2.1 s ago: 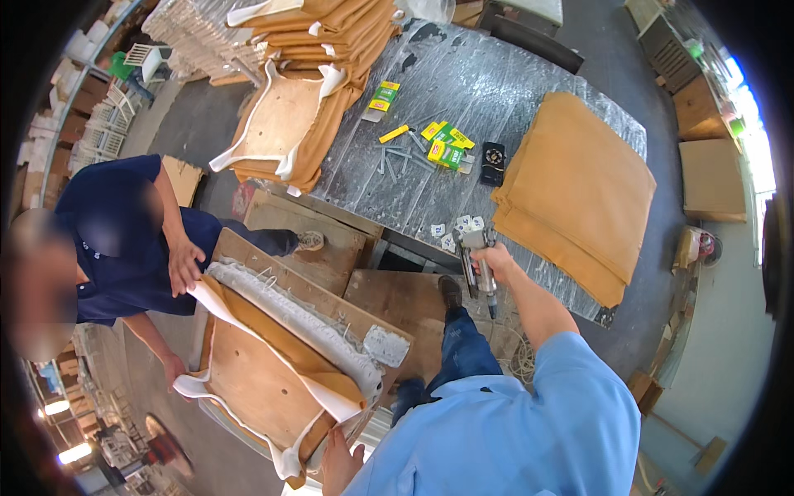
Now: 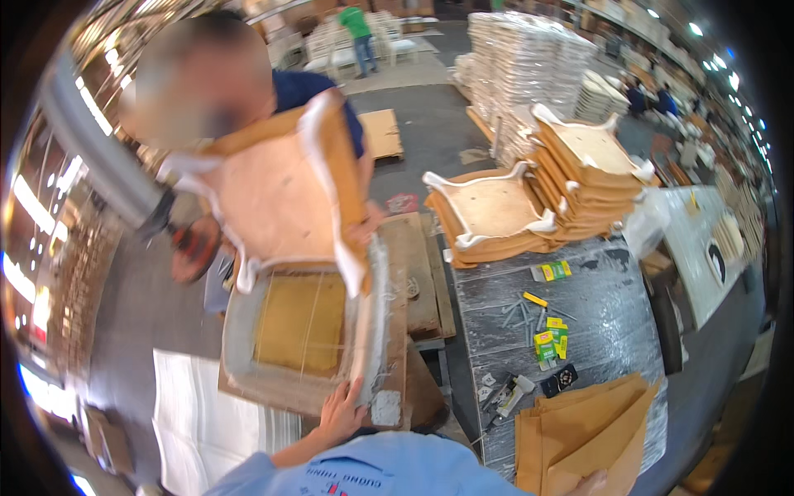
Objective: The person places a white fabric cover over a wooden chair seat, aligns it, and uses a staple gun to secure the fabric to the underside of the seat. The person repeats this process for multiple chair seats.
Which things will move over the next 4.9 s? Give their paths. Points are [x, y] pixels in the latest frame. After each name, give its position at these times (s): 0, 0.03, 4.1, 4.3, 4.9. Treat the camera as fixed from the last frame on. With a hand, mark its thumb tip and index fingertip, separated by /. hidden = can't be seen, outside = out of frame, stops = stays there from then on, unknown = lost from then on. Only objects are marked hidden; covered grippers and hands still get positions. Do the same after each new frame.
tan leather cover sheet: [598, 444] [600, 446] [311, 417] [172, 369] [206, 233]
left hand: [367, 407]/[360, 375] [368, 407]/[361, 376] [258, 377]/[282, 382] [193, 342]/[206, 338] [130, 205]/[137, 204]

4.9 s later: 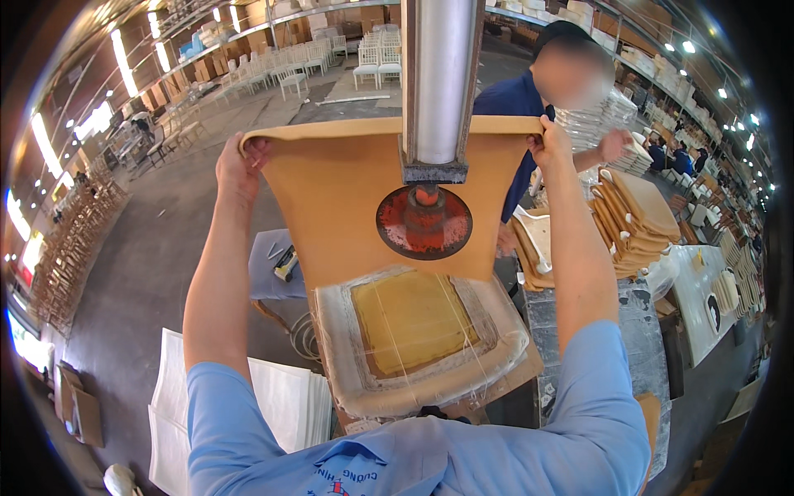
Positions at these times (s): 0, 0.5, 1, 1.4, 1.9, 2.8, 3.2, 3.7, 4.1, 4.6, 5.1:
tan leather cover sheet: [366, 198] [361, 182] [398, 257] [420, 301] [417, 328] [415, 326] [414, 325] [412, 322] [442, 302] [468, 303] [477, 315]
wooden seat board with white padding: [285, 397] [285, 397] [285, 397] [285, 397] [285, 397] [285, 397] [285, 397] [285, 397] [285, 397] [219, 409] [228, 403]
left hand: [238, 131]/[250, 134] [232, 150]/[241, 152] [280, 243]/[290, 246] [301, 328]/[312, 330] [304, 371]/[310, 376] [307, 383]/[313, 384] [310, 379]/[318, 381] [326, 379]/[329, 377] [319, 447]/[308, 447] [295, 446]/[279, 431] [294, 438]/[284, 422]
right hand: [540, 111]/[534, 116] [523, 113]/[518, 119] [547, 213]/[543, 215] [540, 312]/[536, 318] [527, 367]/[524, 371] [520, 371]/[517, 374] [520, 368]/[517, 369] [415, 397]/[415, 385] [438, 392]/[437, 382] [449, 394]/[455, 382] [445, 398]/[448, 389]

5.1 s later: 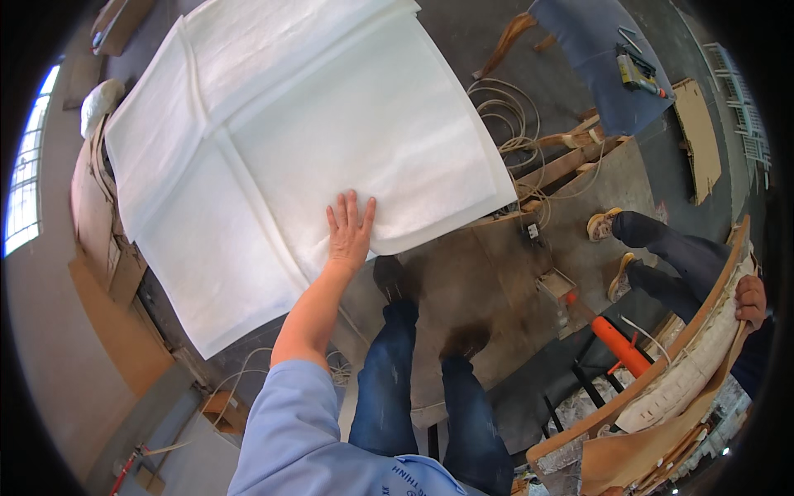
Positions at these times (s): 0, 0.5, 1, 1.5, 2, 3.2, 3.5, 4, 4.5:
tan leather cover sheet: [651, 444] [652, 420] [644, 381] [659, 379] [659, 379] [659, 379] [659, 379] hidden hidden
wooden seat board with white padding: [360, 143] [380, 128] outside hidden hidden hidden hidden [689, 454] [679, 439]
left hand: [361, 223]/[375, 192] [313, 227]/[334, 173] [196, 34]/[193, 14] unknown
right hand: [585, 494]/outside [578, 489]/[589, 488] [567, 480]/[582, 478] [687, 384]/[684, 369] [656, 494]/[646, 459] outside outside/[662, 487] [634, 472]/[637, 453] [621, 459]/[623, 446]

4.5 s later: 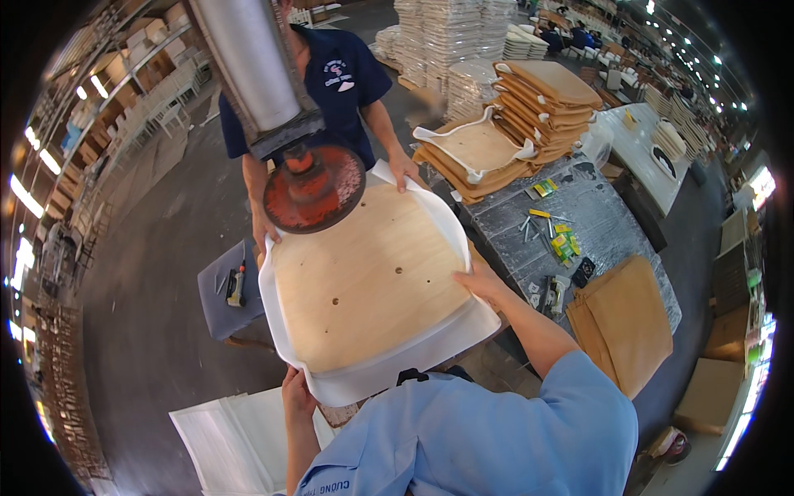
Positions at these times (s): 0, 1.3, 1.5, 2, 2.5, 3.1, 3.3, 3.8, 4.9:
left hand: [304, 363]/[303, 349] [299, 361]/[306, 356] [295, 353]/[302, 353] [298, 353]/[300, 353] [284, 357]/[292, 356] [290, 360]/[296, 364] [289, 358]/[299, 365] [293, 361]/[303, 364] [290, 359]/[292, 362]
right hand: [452, 277]/[456, 266] [462, 278]/[481, 271] [453, 276]/[469, 272] [458, 279]/[474, 275] [475, 260]/[477, 264] [472, 268]/[478, 269] [469, 269]/[474, 273] [471, 267]/[473, 270] [477, 264]/[477, 262]

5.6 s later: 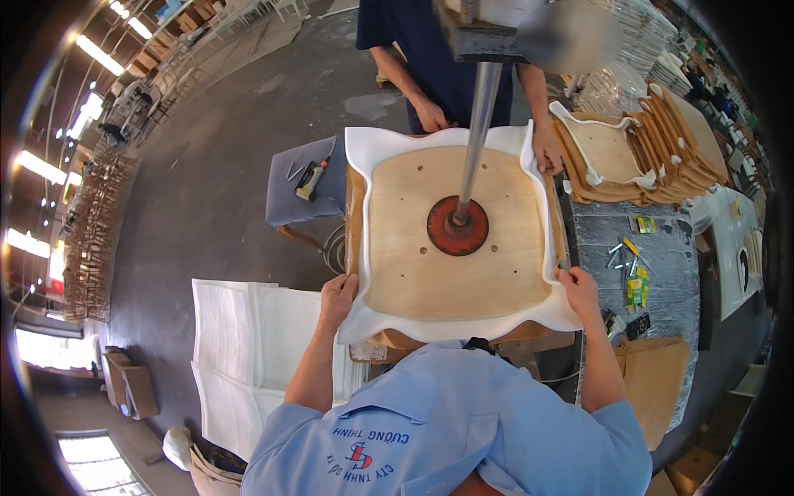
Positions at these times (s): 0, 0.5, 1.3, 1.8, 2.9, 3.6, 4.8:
tan leather cover sheet: [447, 340] [474, 330] [474, 330] [474, 330] [474, 328] [475, 326] [443, 332]
left hand: [354, 274]/[353, 287] [340, 233]/[340, 249] [423, 275]/[425, 242] [443, 318]/[449, 315] [517, 320]/[530, 323] [522, 310]/[533, 328] [380, 312]/[371, 325]
right hand: [560, 270]/[565, 279] [575, 246]/[576, 250] [483, 290]/[485, 256] [578, 291]/[579, 280] [538, 325]/[540, 342] [540, 324]/[550, 345] [379, 318]/[365, 333]

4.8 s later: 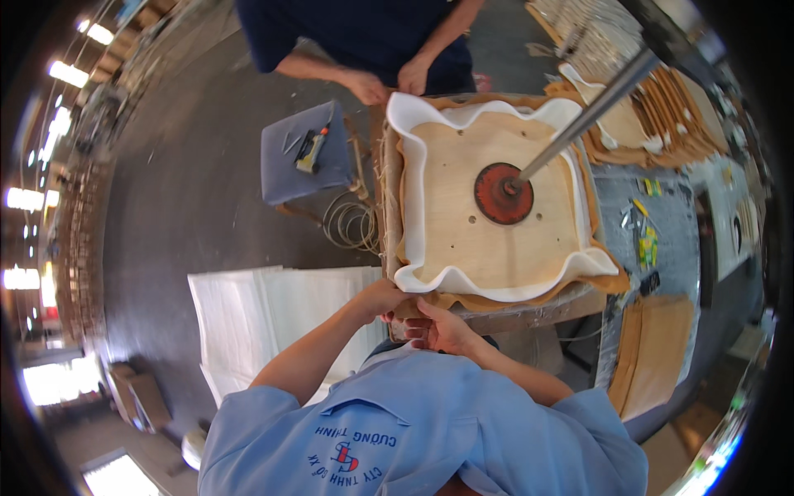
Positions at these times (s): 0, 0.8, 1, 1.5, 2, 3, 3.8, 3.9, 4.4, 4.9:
grey pneumatic staple gun: [630, 286] [630, 286] [630, 286] [630, 286] [630, 286] [630, 286] [630, 286] [630, 286] [624, 284] [636, 333]
tan leather cover sheet: [496, 305] [488, 307] [504, 310] [510, 298] [507, 302] [489, 296] [568, 283] [568, 283] [568, 283] [552, 283]
left hand: [420, 290]/[408, 305] [401, 284]/[402, 302] [437, 307]/[425, 304] [455, 310]/[439, 302] [459, 321]/[458, 301] [416, 302]/[411, 295] [513, 311]/[522, 289] [510, 312]/[515, 293] [505, 310]/[502, 301] [523, 290]/[515, 285]
right hand: [420, 297]/[405, 315] [408, 291]/[409, 318] [444, 324]/[454, 311] [484, 305]/[485, 300] [514, 324]/[519, 314] [559, 297]/[556, 289] [631, 303]/[633, 303] [620, 304]/[623, 307] [619, 289]/[623, 293] [631, 325]/[636, 324]

